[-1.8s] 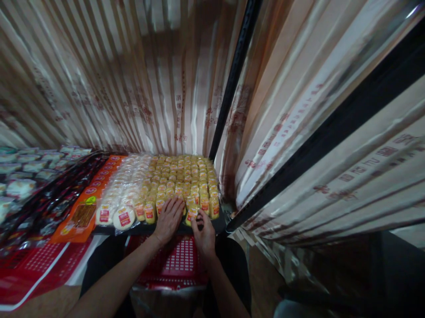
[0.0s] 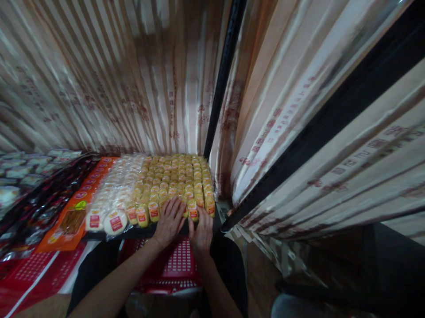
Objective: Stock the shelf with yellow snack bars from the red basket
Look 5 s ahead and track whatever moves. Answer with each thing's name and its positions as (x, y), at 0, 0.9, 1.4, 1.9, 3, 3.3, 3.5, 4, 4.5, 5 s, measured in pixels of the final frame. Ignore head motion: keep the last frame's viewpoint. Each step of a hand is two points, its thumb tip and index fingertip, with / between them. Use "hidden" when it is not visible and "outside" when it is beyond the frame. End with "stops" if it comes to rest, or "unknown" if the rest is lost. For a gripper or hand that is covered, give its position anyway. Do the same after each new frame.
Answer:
left hand: (183, 217)/(186, 205) (181, 215)/(185, 205) (187, 217)/(191, 207) (190, 218)/(193, 207) (186, 223)/(191, 213) (154, 230)/(147, 216) (145, 220)/(132, 208) (153, 213)/(144, 201) (156, 212)/(148, 198) (156, 213)/(147, 199)
right hand: (192, 218)/(196, 207) (191, 214)/(194, 202) (195, 217)/(195, 207) (201, 217)/(208, 205) (198, 212)/(213, 199) (196, 210)/(212, 196) (193, 207)/(208, 193) (192, 205)/(204, 192) (194, 200)/(202, 189) (186, 216)/(183, 205)

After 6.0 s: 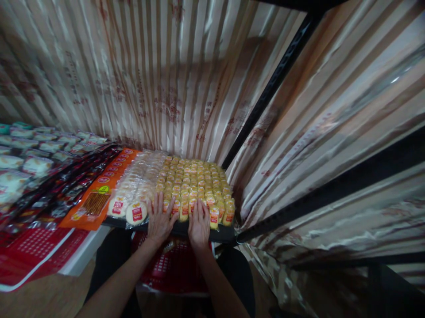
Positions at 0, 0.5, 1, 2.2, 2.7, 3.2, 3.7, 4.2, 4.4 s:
left hand: (176, 213)/(174, 198) (178, 215)/(176, 200) (176, 213)/(174, 198) (165, 216)/(165, 202) (163, 216)/(161, 203) (164, 216)/(169, 204) (172, 222)/(176, 208) (182, 225)/(186, 211) (190, 226)/(196, 211)
right hand: (192, 215)/(194, 202) (192, 216)/(189, 202) (185, 214)/(182, 202) (181, 215)/(179, 203) (181, 215)/(179, 202) (181, 216)/(178, 203) (180, 225)/(183, 209) (188, 228)/(194, 211) (195, 229)/(202, 213)

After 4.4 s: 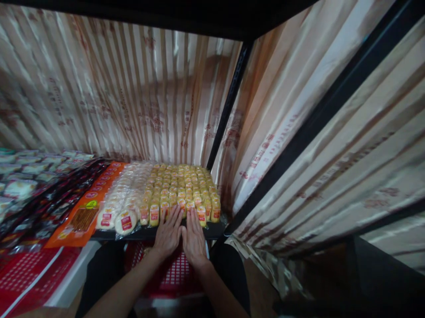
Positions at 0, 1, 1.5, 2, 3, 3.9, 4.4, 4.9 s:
left hand: (179, 226)/(183, 211) (187, 225)/(191, 212) (188, 223)/(192, 211) (188, 222)/(192, 210) (186, 223)/(192, 210) (197, 217)/(199, 207) (198, 217)/(202, 207) (190, 206)/(193, 196)
right hand: (184, 228)/(188, 212) (194, 232)/(197, 218) (196, 230)/(200, 216) (198, 229)/(200, 215) (202, 226)/(199, 212) (210, 217)/(217, 205) (206, 214)/(213, 202) (204, 213)/(212, 203)

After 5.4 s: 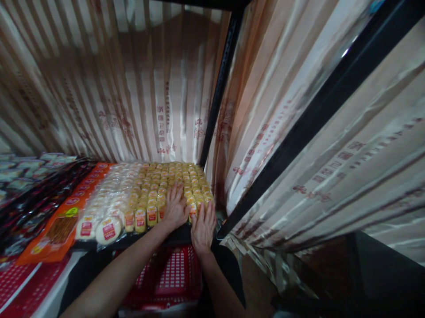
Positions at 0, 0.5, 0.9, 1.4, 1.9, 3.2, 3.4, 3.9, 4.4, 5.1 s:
left hand: (189, 206)/(187, 201) (190, 204)/(186, 194) (181, 228)/(186, 218) (177, 240)/(185, 227) (177, 234)/(188, 220) unknown
right hand: (194, 215)/(202, 204) (193, 215)/(202, 204) (195, 221)/(199, 208) (192, 227)/(190, 215) (195, 230)/(189, 217) (153, 266)/(149, 262) unknown

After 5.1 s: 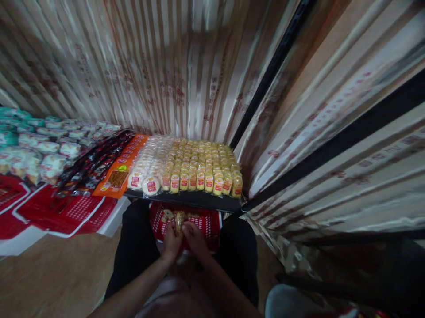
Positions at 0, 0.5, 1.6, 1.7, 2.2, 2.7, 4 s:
yellow snack bar with red label: (179, 221) (189, 220) (197, 213) (197, 211) (204, 205) (231, 197) (230, 190)
left hand: (181, 229)/(178, 225) (183, 234)/(184, 222) (187, 215)/(194, 205) (187, 213)/(193, 203) (200, 206)/(201, 196) (227, 197)/(233, 192) (223, 203)/(232, 197)
right hand: (183, 227)/(182, 225) (186, 225)/(187, 225) (202, 217)/(198, 212) (202, 215)/(199, 209) (208, 211)/(208, 204) (228, 210)/(234, 197) (222, 207)/(226, 195)

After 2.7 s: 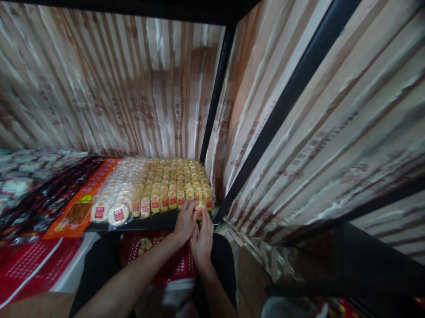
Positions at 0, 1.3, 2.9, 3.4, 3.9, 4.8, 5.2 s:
yellow snack bar with red label: hidden hidden hidden hidden hidden (177, 239) (182, 229)

